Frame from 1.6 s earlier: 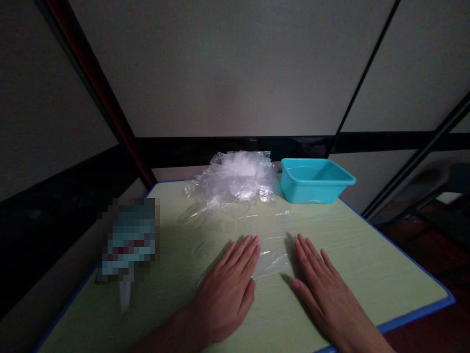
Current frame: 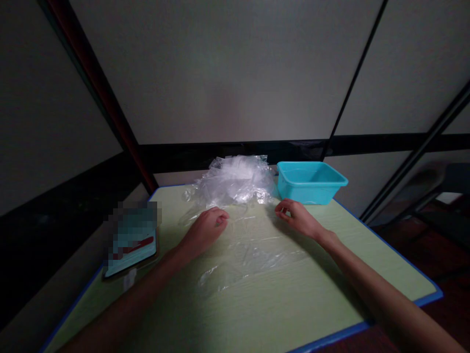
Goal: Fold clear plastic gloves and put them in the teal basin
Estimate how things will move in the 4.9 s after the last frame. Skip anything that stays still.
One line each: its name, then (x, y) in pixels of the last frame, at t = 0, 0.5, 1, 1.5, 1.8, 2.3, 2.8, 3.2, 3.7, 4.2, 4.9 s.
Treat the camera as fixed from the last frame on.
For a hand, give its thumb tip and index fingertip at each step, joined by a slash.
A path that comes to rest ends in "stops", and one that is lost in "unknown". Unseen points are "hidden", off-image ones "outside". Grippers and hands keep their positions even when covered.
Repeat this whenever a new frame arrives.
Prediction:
right hand: (279, 213)/(275, 215) (287, 209)/(282, 210) (284, 211)/(279, 211) (282, 213)/(277, 212) (272, 220)/(266, 213) (260, 238)/(253, 223) (252, 249)/(246, 221) (252, 249)/(247, 221) unknown

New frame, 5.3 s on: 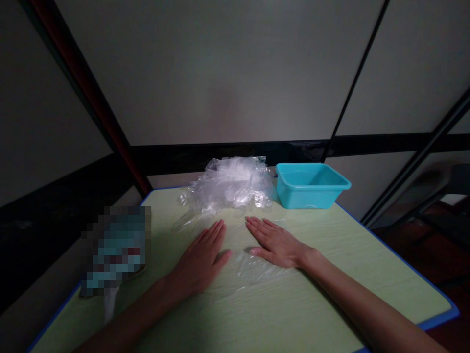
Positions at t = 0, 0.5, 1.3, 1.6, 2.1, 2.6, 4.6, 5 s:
clear plastic glove: (246, 257) (244, 259) (247, 261) (249, 263) (245, 265) (246, 266) (255, 272) (257, 280)
left hand: (229, 253)/(227, 228) (219, 247)/(223, 226) (224, 266)/(235, 261) (224, 265)/(234, 263) (223, 265)/(234, 262) (221, 262)/(231, 261) (217, 255)/(223, 230) (237, 292)/(247, 254)
right hand: (250, 255)/(246, 225) (268, 224)/(252, 214) (297, 265)/(279, 256) (314, 273)/(294, 258) (318, 282)/(297, 258) (323, 285)/(300, 258) unknown

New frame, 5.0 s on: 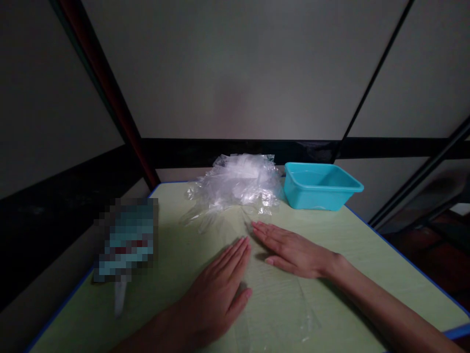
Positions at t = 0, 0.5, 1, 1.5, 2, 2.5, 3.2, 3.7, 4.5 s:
left hand: (245, 288)/(256, 251) (247, 294)/(256, 255) (223, 249)/(231, 232) (268, 352)/(295, 319) (272, 347)/(302, 329) (247, 328)/(272, 301) (227, 339)/(256, 308) (259, 312)/(261, 262) (317, 295)/(282, 238)
right hand: (267, 264)/(252, 231) (265, 280)/(251, 241) (278, 237)/(264, 226) (280, 230)/(268, 222) (280, 231)/(267, 224) (281, 233)/(268, 224) (280, 233)/(267, 224) (260, 284)/(246, 246) (266, 270)/(252, 240)

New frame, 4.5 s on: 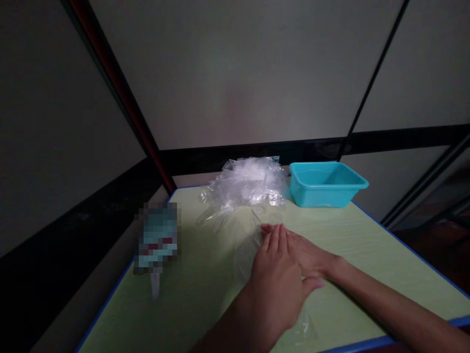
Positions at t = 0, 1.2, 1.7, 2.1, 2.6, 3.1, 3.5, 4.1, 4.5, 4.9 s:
left hand: (319, 284)/(287, 235) (258, 272)/(270, 248) (255, 284)/(268, 250) (256, 286)/(269, 252) (258, 290)/(270, 255) (253, 274)/(263, 239) (253, 264)/(259, 238) (254, 268)/(259, 239) (252, 265)/(258, 235) (259, 283)/(265, 249)
right hand: (274, 264)/(260, 237) (267, 219)/(256, 211) (270, 255)/(257, 229) (270, 257)/(258, 230) (271, 260)/(258, 231) (271, 256)/(259, 227) (266, 262)/(256, 231) (266, 263)/(257, 232) (275, 242)/(264, 217) (272, 260)/(258, 230)

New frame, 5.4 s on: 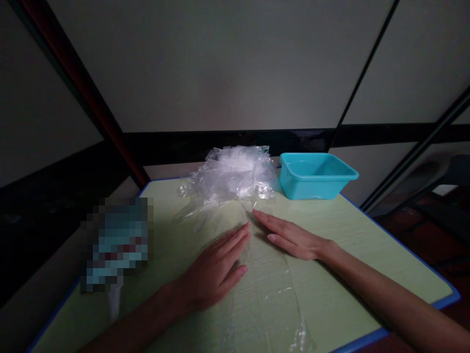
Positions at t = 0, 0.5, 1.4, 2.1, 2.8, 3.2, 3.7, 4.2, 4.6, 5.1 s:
clear plastic glove: (260, 269) (260, 269) (260, 269) (260, 269) (260, 269) (259, 277) (258, 276) (256, 278) (255, 277) (255, 273)
left hand: (244, 268)/(253, 236) (249, 283)/(257, 245) (229, 224)/(260, 241) (235, 228)/(254, 236) (236, 232)/(257, 240) (238, 236)/(256, 240) stops
right hand: (268, 242)/(253, 215) (266, 245)/(251, 219) (270, 244)/(245, 222) (274, 267)/(273, 268) outside/(319, 344) outside/(322, 352) outside (316, 313)/(315, 321) (298, 282)/(296, 284) (289, 276)/(284, 275)

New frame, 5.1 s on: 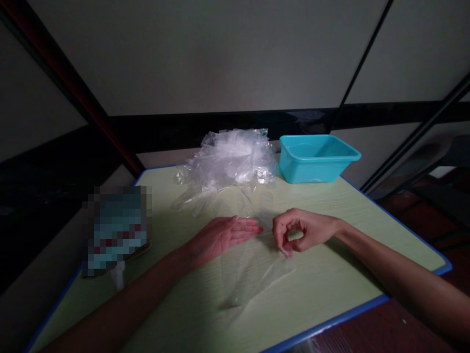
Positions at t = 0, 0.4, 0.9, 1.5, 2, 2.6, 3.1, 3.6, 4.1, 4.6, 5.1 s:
clear plastic glove: (255, 253) (251, 247) (249, 238) (250, 230) (249, 227) (251, 224) (251, 224) (248, 218) (247, 214) (246, 211) (246, 210)
left hand: (240, 218)/(257, 224) (236, 210)/(258, 224) (236, 211)/(256, 221) (231, 213)/(237, 198) (227, 216)/(224, 198) (225, 219)/(224, 205) (228, 213)/(221, 198) (224, 207)/(215, 193) (221, 201)/(210, 191) (223, 193)/(212, 186) (220, 195)/(211, 186)
right hand: (289, 255)/(284, 253) (280, 240)/(278, 246) (276, 231)/(275, 224) (274, 219)/(274, 211) (272, 215)/(272, 206) (272, 216)/(271, 207) (273, 215)/(270, 204) (268, 205)/(270, 201) (266, 199)/(261, 196) (266, 199)/(259, 190) (268, 200)/(259, 189)

